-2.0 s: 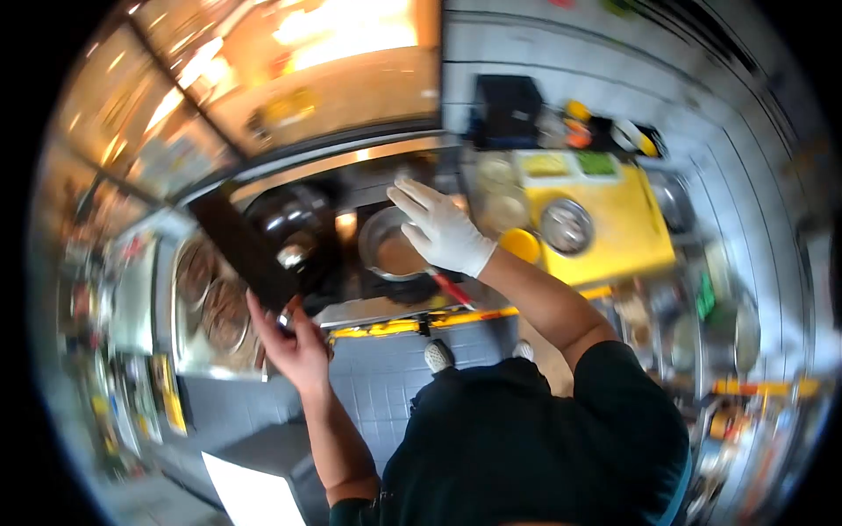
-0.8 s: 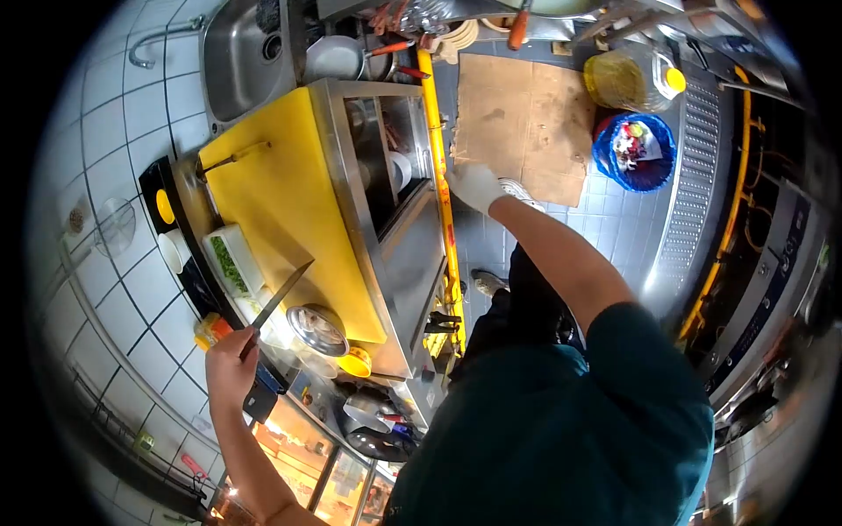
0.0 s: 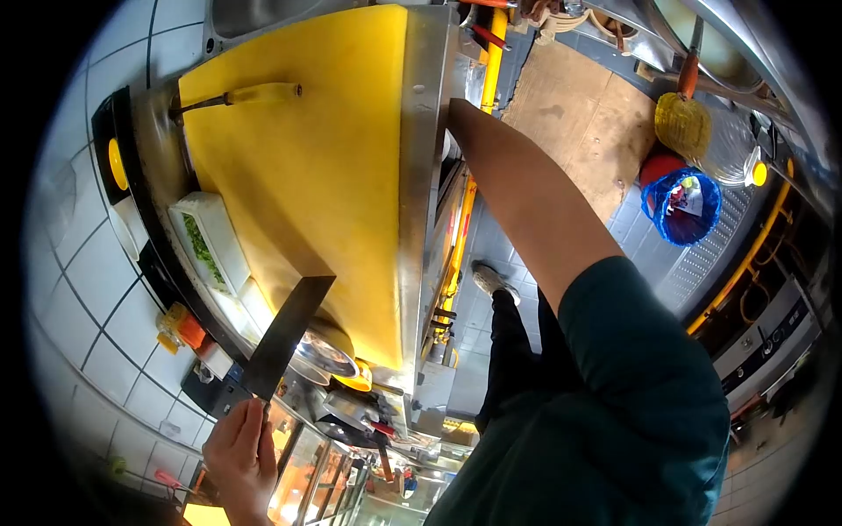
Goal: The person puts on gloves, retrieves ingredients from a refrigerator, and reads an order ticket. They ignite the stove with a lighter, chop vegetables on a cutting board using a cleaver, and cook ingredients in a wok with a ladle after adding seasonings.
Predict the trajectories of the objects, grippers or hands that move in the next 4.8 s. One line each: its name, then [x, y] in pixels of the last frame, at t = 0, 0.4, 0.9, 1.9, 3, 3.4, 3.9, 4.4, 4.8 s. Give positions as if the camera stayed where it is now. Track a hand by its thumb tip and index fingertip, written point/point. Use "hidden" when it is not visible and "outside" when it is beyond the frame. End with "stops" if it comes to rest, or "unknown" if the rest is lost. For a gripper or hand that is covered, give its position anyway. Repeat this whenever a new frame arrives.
cleaver with wooden handle: [286, 338] [282, 339] [280, 345] [286, 316] [313, 388] stops
clear plastic oil container: hidden hidden [469, 74] [671, 282] [338, 458] [332, 459] [335, 463] [343, 467] [349, 468]
long metal ladle: hidden hidden hidden hidden [367, 442] [359, 477] [354, 501] [351, 506] [356, 499]
left hand: [263, 426]/[255, 404] [257, 426]/[250, 404] [261, 434]/[254, 416] [367, 349]/[332, 335] [410, 456]/[397, 456] [405, 486]/[401, 480] [404, 509]/[395, 503] [402, 513]/[386, 512] [402, 507]/[388, 504]
right hand: [416, 69]/[421, 75] [410, 70]/[417, 76] [452, 107]/[460, 114] [721, 311]/[724, 304] [336, 469]/[338, 461] [328, 464]/[334, 459] [330, 466]/[332, 459] [336, 470]/[335, 461] [341, 470]/[340, 463]

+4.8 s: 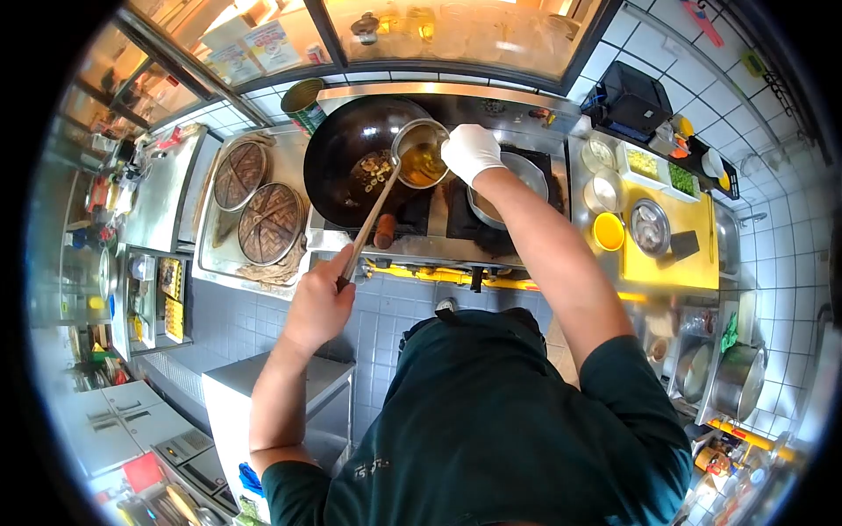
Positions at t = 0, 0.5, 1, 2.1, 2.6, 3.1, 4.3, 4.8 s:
clear plastic oil container: [424, 156] [439, 157] [450, 149] [435, 154] [439, 149] [521, 182] [651, 345] hidden
long metal ladle: [404, 160] [411, 171] [355, 160] [380, 135] [405, 134] [361, 174] hidden hidden
left hand: [347, 286]/[350, 244] [351, 275]/[358, 248] [322, 257]/[324, 233] [330, 279]/[329, 242] [333, 286]/[333, 250] [315, 268]/[321, 242] [592, 273]/[594, 242] [587, 307]/[578, 287]
right hand: [450, 145]/[457, 147] [461, 149]/[468, 150] [478, 147]/[486, 150] [463, 149]/[467, 152] [467, 150]/[473, 156] [550, 202]/[550, 198] [650, 360]/[642, 363] [666, 292]/[659, 295]

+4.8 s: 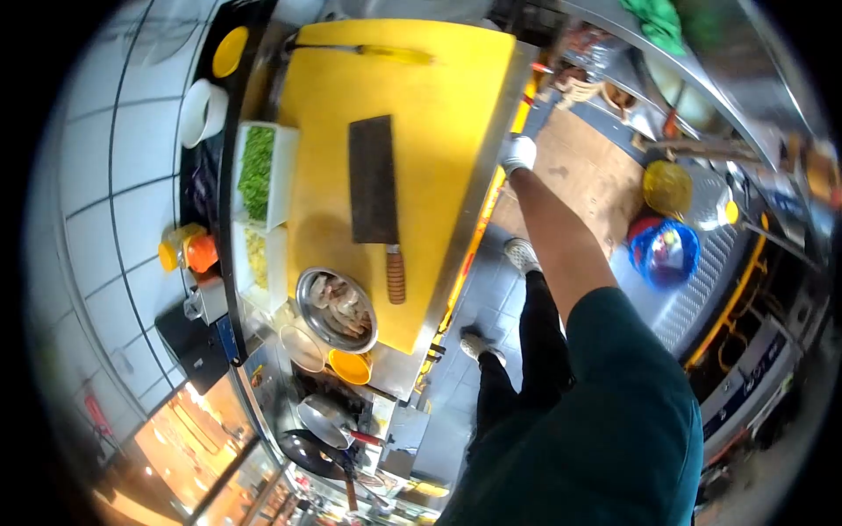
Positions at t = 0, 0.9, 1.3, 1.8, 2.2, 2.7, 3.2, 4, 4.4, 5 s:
left hand: [418, 443]/[400, 434] [529, 488]/[528, 484] [610, 482]/[612, 477] [605, 469]/[608, 461] outside outside outside outside outside outside
right hand: [503, 133]/[507, 144] [502, 360]/[508, 349] [485, 464]/[486, 458] [492, 489]/[492, 484] [504, 501]/[505, 497] [517, 505]/[520, 503] [532, 514]/[535, 511] [535, 509]/[537, 505] [552, 486]/[555, 480] [646, 423]/[646, 416]

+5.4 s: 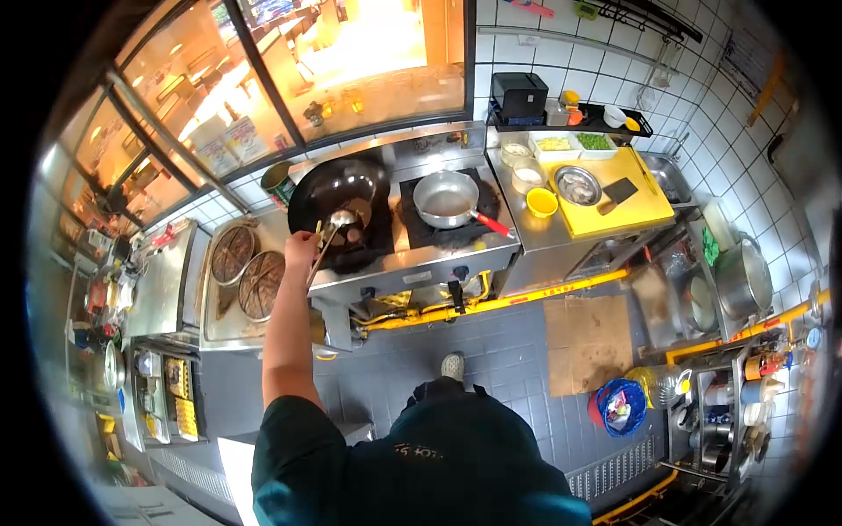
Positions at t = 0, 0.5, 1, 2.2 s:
left hand: [317, 235]/[316, 237] [291, 190]/[289, 191] [469, 204]/[471, 201] [624, 203]/[627, 192]
right hand: [560, 448]/[558, 445] [566, 424]/[565, 422] [595, 363]/[591, 365] [658, 345]/[655, 343]

